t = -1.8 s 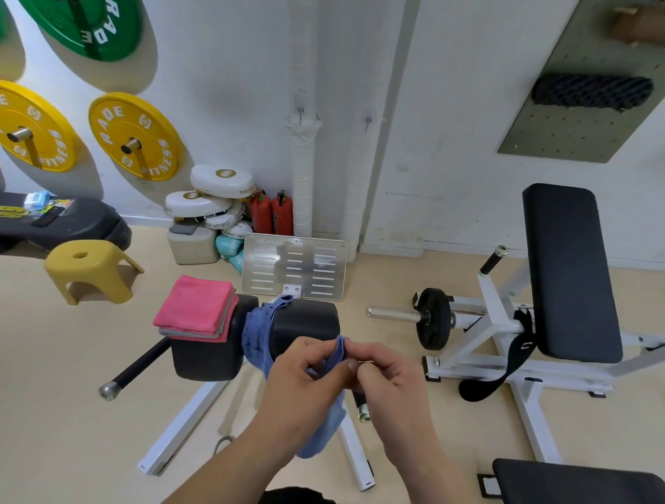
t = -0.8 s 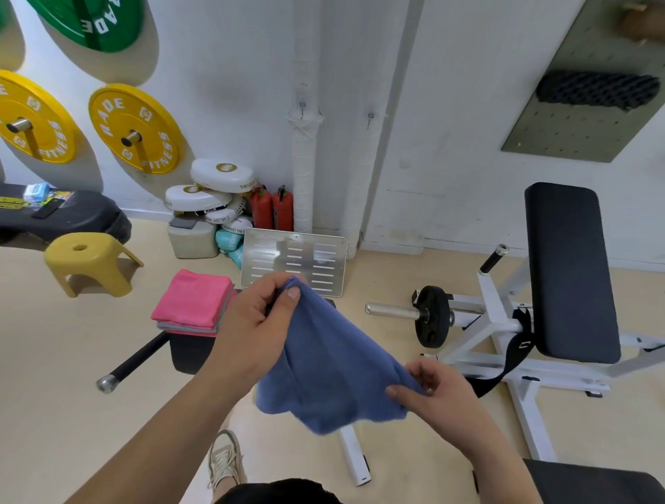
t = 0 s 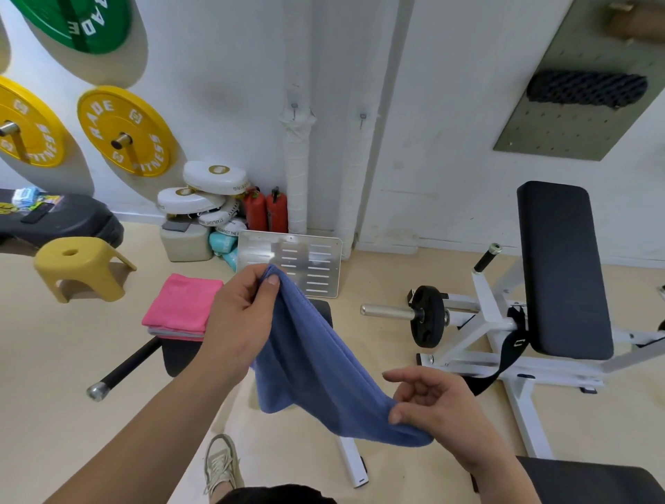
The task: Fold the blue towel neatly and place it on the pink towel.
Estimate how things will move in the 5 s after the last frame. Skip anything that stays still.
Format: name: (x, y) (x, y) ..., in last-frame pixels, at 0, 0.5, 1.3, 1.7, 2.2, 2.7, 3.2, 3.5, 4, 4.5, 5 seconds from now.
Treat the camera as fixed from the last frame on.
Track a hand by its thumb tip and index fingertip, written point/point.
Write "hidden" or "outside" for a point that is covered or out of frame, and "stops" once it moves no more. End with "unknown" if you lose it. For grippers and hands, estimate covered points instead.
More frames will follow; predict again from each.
blue towel: (322, 372) (309, 348) (273, 267) (222, 205) (207, 196) (224, 183) (293, 218) (295, 232) (298, 233) (296, 261) (281, 245)
left hand: (271, 272)/(285, 272) (256, 254)/(270, 251) (214, 222)/(225, 225) (237, 212)/(244, 207) (246, 205)/(258, 202) (259, 201)/(265, 185) (261, 271)/(257, 268) (259, 242)/(257, 219) (259, 249)/(255, 252) (266, 267)/(266, 273) (305, 245)/(303, 259)
right hand: (384, 424)/(382, 382) (415, 394)/(398, 375) (376, 238)/(373, 253) (280, 223)/(282, 230) (250, 203)/(242, 205) (264, 196)/(256, 191) (370, 181)/(370, 193) (388, 213)/(386, 224) (390, 216)/(387, 225) (381, 248)/(378, 260) (305, 246)/(308, 256)

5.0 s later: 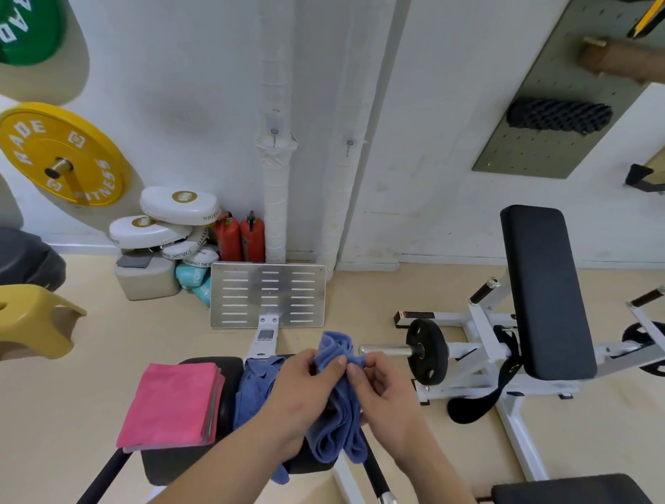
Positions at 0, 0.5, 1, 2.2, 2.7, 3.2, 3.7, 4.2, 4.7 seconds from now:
blue towel: (338, 400) (394, 396) (346, 401) (162, 385) (170, 397) (161, 403) stops
blue towel: (255, 395) (255, 395) (255, 395) (255, 395) (255, 395) (255, 395) (253, 394) (254, 404) (327, 434)
left hand: (344, 358)/(338, 370) (385, 412)/(414, 382) (338, 396)/(324, 373) (131, 383)/(138, 367) (151, 426)/(172, 381) (166, 401)/(171, 389) (166, 386)/(177, 379) (205, 404)/(215, 403) (325, 435)/(328, 429)
right hand: (348, 365)/(351, 377) (389, 393)/(399, 379) (366, 365)/(351, 365) (188, 377)/(199, 346) (171, 413)/(194, 365) (241, 370)/(238, 373) (269, 372)/(271, 372) (295, 395)/(294, 393) (357, 424)/(350, 409)

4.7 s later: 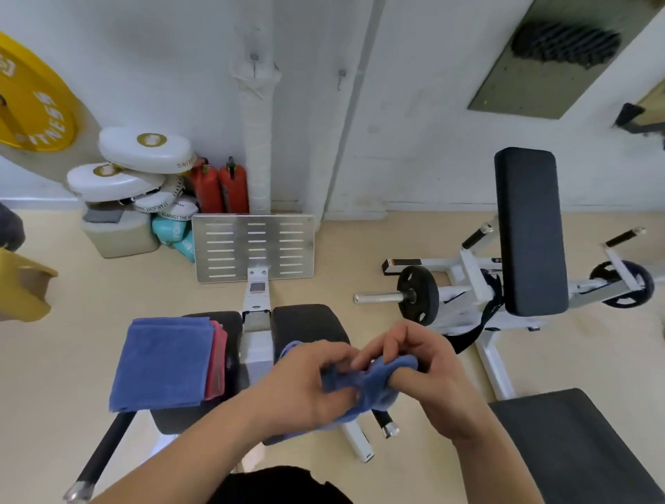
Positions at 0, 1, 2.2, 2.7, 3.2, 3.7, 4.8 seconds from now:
blue towel: (359, 387) outside outside (526, 493) outside (498, 463) (326, 298)
left hand: (359, 388)/(361, 382) outside/(533, 499) (592, 492)/(613, 500) (491, 366)/(496, 361) (553, 494)/(569, 479) (434, 401)/(450, 400) (334, 289)/(352, 293)
right hand: (393, 376)/(386, 363) (531, 482)/(546, 483) (582, 467)/(597, 477) (538, 485)/(539, 499) (551, 478)/(545, 491) (579, 458)/(573, 465) (343, 291)/(337, 282)

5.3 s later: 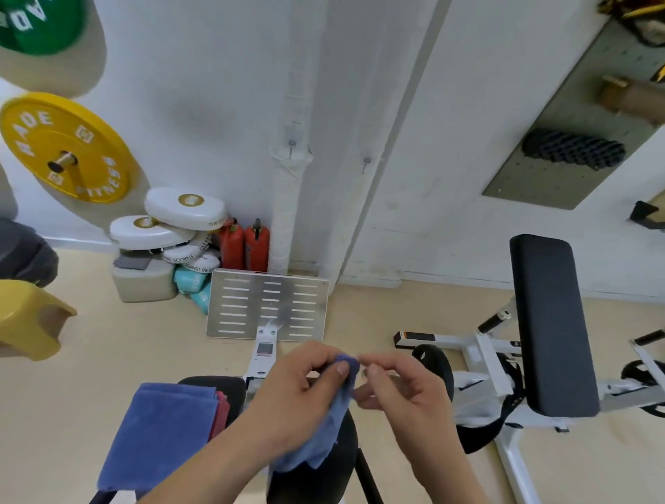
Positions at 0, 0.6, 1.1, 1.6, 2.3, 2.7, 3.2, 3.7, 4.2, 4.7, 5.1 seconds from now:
blue towel: (327, 416) (353, 404) (373, 366) (345, 432) (325, 431) (324, 444) (321, 440) (297, 427) (306, 377) (291, 415) (250, 405)
left hand: (342, 359)/(359, 367) (313, 298)/(337, 306) (283, 327)/(300, 330) (278, 340)/(283, 353) (269, 410)/(279, 410) (263, 478)/(274, 471) (287, 437)/(284, 419) (303, 378)/(313, 375) (241, 323)/(248, 318) (286, 373)/(288, 367) (254, 412)/(265, 381)
right hand: (373, 369)/(359, 356) (391, 408)/(413, 404) (455, 365)/(448, 363) (417, 355)/(414, 359) (408, 434)/(396, 426) (391, 480)/(374, 459) (357, 444)/(352, 431) (321, 430)/(330, 415) (373, 378)/(367, 376) (297, 376)/(300, 378) (248, 381)/(257, 384)

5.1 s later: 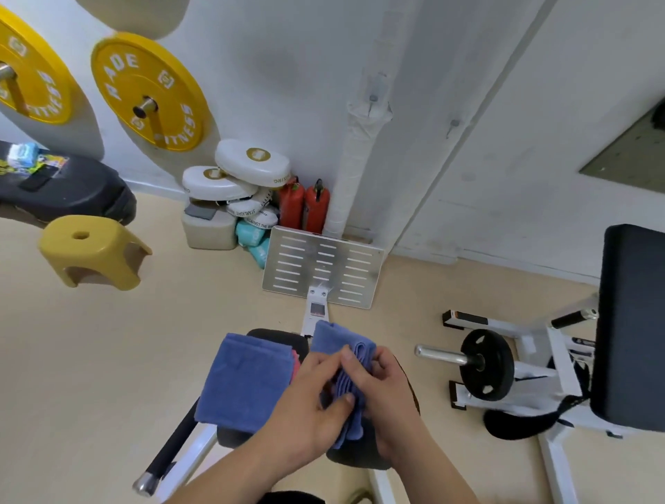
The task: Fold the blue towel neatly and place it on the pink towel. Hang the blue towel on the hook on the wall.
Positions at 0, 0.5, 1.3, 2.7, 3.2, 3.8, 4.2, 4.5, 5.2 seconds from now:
blue towel: (345, 379) (351, 483) outside outside outside outside outside outside outside
left hand: (351, 388)/(363, 359) (330, 483)/(324, 433) outside outside outside outside outside outside outside
right hand: (343, 356)/(349, 359) (407, 441)/(376, 420) outside/(57, 427) outside outside outside outside outside outside

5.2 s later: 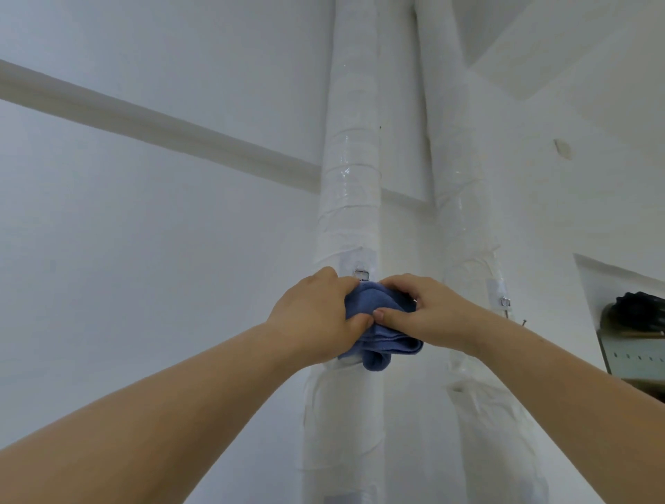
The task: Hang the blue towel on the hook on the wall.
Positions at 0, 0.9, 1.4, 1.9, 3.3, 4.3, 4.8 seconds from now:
left hand: (371, 309)/(364, 293) (353, 307)/(362, 282) (345, 287)/(341, 267) (344, 321)/(354, 303) unknown
right hand: (376, 312)/(370, 298) (388, 321)/(375, 298) (391, 304)/(386, 269) (415, 311)/(406, 295) unknown

